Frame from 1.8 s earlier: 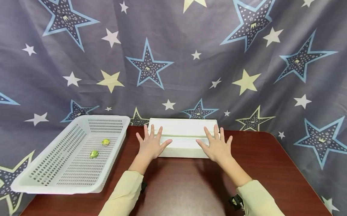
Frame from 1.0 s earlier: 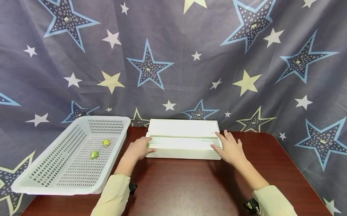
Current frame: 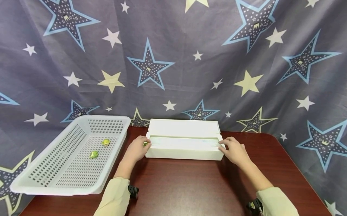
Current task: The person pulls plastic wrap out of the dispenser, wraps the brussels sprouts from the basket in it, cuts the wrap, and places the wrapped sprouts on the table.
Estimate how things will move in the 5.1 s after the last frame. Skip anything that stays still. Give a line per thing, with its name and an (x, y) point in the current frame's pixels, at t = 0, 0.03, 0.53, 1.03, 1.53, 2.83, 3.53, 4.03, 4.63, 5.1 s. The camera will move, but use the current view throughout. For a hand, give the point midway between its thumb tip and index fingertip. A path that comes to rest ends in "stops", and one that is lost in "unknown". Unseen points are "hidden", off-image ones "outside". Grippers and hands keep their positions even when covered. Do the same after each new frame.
left hand: (147, 143) (147, 143) (148, 142) (147, 138) (147, 136) (147, 136) (146, 134) stops

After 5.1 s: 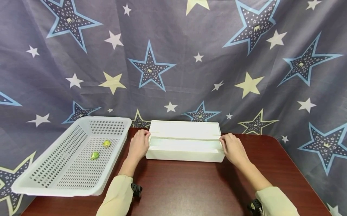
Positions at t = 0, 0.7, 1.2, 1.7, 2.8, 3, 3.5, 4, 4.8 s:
left hand: (146, 134) (145, 133) (145, 133) (144, 134) (142, 137) (142, 138) (141, 139) (140, 140) (139, 143)
right hand: (217, 139) (217, 139) (218, 138) (219, 138) (221, 141) (221, 142) (222, 143) (223, 145) (225, 149)

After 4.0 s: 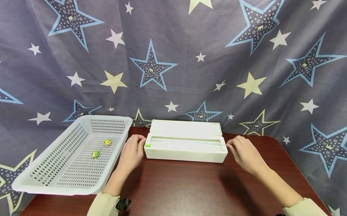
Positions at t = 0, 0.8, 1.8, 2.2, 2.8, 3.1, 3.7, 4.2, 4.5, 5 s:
clear plastic wrap: (186, 144) (186, 146) (186, 149) (186, 150) (186, 154) (186, 157) (186, 162) (186, 167) (186, 170) (186, 173)
left hand: (141, 139) (140, 142) (138, 149) (137, 152) (136, 158) (135, 162) (136, 170) (135, 177) (135, 182) (137, 188)
right hand: (225, 145) (226, 149) (229, 156) (230, 159) (232, 164) (232, 167) (232, 176) (231, 183) (229, 189) (227, 195)

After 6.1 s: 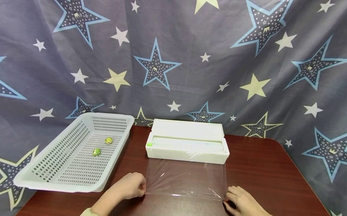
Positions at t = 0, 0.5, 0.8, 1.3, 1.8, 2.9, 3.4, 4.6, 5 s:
left hand: (140, 192) (143, 191) (142, 191) (142, 191) (141, 192) (125, 148) (109, 126) (103, 138) (106, 139)

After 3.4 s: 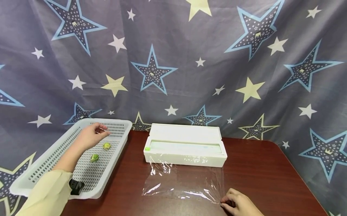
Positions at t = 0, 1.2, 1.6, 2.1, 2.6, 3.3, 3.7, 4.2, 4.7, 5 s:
yellow-green brussels sprout: (107, 146) (107, 146) (107, 145) (107, 146) (107, 147) (107, 140) (108, 136) (112, 132) (122, 133) (127, 135)
left hand: (106, 131) (101, 143) (104, 144) (104, 146) (103, 147) (104, 140) (106, 137) (110, 133) (120, 134) (125, 135)

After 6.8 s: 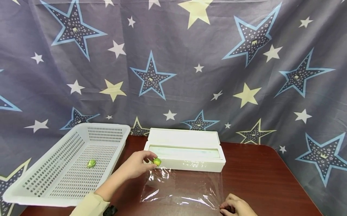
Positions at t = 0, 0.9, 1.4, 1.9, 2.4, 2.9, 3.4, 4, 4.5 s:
yellow-green brussels sprout: (157, 162) (171, 173) (176, 176) (180, 179) (181, 181) (182, 183) stops
left hand: (153, 162) (168, 173) (173, 175) (177, 179) (178, 181) (178, 183) (177, 185) (166, 186) (150, 189)

